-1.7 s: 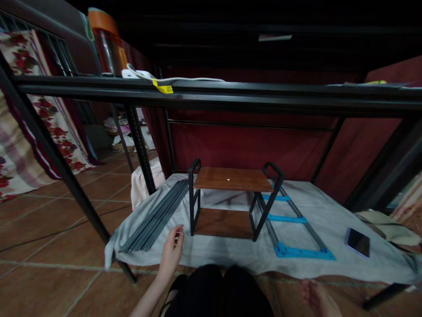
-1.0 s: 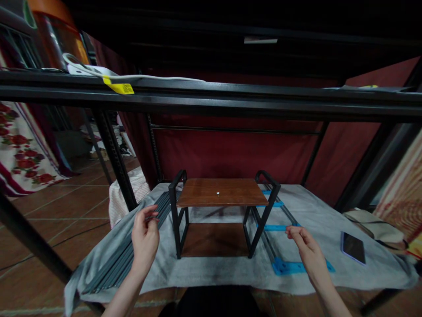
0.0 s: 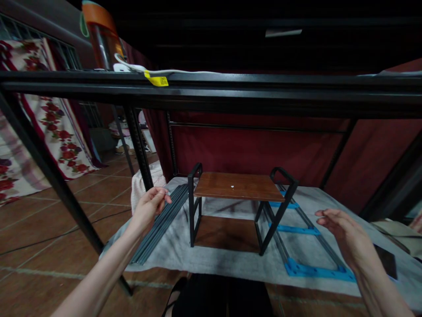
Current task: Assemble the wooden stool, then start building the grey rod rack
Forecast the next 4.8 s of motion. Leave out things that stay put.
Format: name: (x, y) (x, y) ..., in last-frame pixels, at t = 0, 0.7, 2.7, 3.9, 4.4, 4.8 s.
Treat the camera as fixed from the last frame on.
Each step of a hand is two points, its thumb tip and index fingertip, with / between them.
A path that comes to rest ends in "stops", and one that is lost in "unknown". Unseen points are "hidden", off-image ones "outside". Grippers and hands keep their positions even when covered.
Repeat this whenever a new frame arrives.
left hand: (168, 192)/(167, 193) (177, 176)/(177, 174) (193, 169)/(197, 169) (189, 164)/(195, 170) unknown
right hand: (327, 216)/(325, 215) (322, 191)/(323, 191) (290, 175)/(286, 175) (282, 171)/(274, 174) (280, 176)/(275, 178) (275, 177)/(272, 178)

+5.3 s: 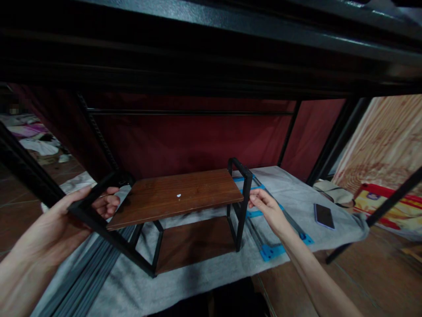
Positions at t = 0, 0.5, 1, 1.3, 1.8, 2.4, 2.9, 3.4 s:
left hand: (96, 195)/(114, 191) (99, 195)/(115, 190) (93, 194)/(111, 191) (78, 195)/(104, 190) (95, 225)/(102, 220) (122, 266)/(127, 263) (135, 297)/(139, 291) (153, 283)/(151, 274)
right hand: (252, 197)/(249, 197) (251, 197)/(251, 201) (251, 196)/(251, 204) (252, 198)/(247, 197) (259, 202)/(256, 205) (257, 254)/(258, 262) (246, 288)/(243, 292) (250, 283)/(246, 282)

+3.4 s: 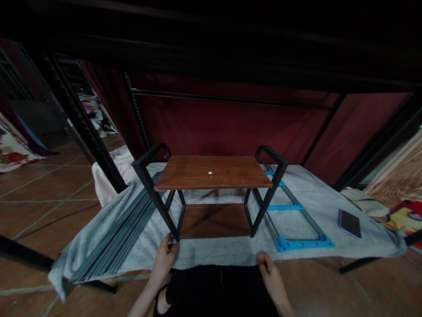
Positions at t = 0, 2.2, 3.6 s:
left hand: (177, 243)/(175, 236) (201, 245)/(206, 228) (153, 147)/(162, 159)
right hand: (262, 263)/(258, 262) (254, 238)/(241, 242) (279, 158)/(275, 158)

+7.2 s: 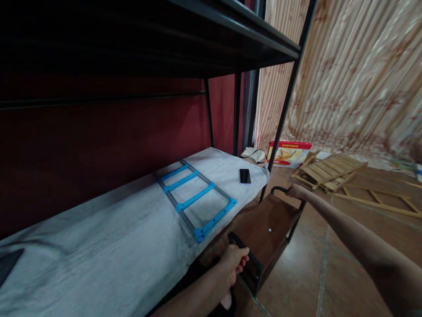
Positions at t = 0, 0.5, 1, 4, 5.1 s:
wooden stool with black metal frame: hidden (256, 222) (254, 221) hidden (224, 239)
blue and grey ladder-shaped rack frame: (196, 196) (196, 196) (196, 196) (108, 270) (109, 274)

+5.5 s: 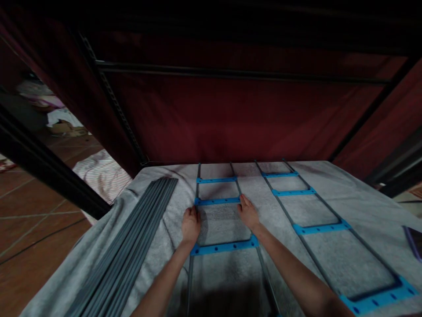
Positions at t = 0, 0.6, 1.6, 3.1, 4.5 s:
blue and grey ladder-shaped rack frame: (224, 241) (224, 239) (223, 242) (224, 231) (223, 241)
left hand: (197, 213)/(196, 207) (197, 212)/(195, 206) (196, 266)/(192, 251) (197, 260)/(193, 243) (127, 287)/(134, 277)
right hand: (239, 206)/(239, 196) (239, 206)/(240, 195) (252, 246)/(254, 230) (227, 187)/(229, 181) (242, 247)/(243, 233)

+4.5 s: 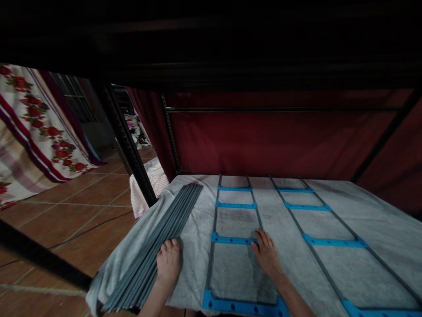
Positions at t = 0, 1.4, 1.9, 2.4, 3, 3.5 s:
grey rod: hidden (300, 190) (293, 162) (289, 153) (288, 145) (290, 142)
left hand: (171, 249)/(174, 246) (209, 232)/(209, 224) stops
right hand: (254, 244)/(255, 234) (289, 191)/(290, 196) (273, 174)/(274, 181) (269, 171)/(272, 177) (264, 171)/(266, 177) (266, 170)/(267, 177)

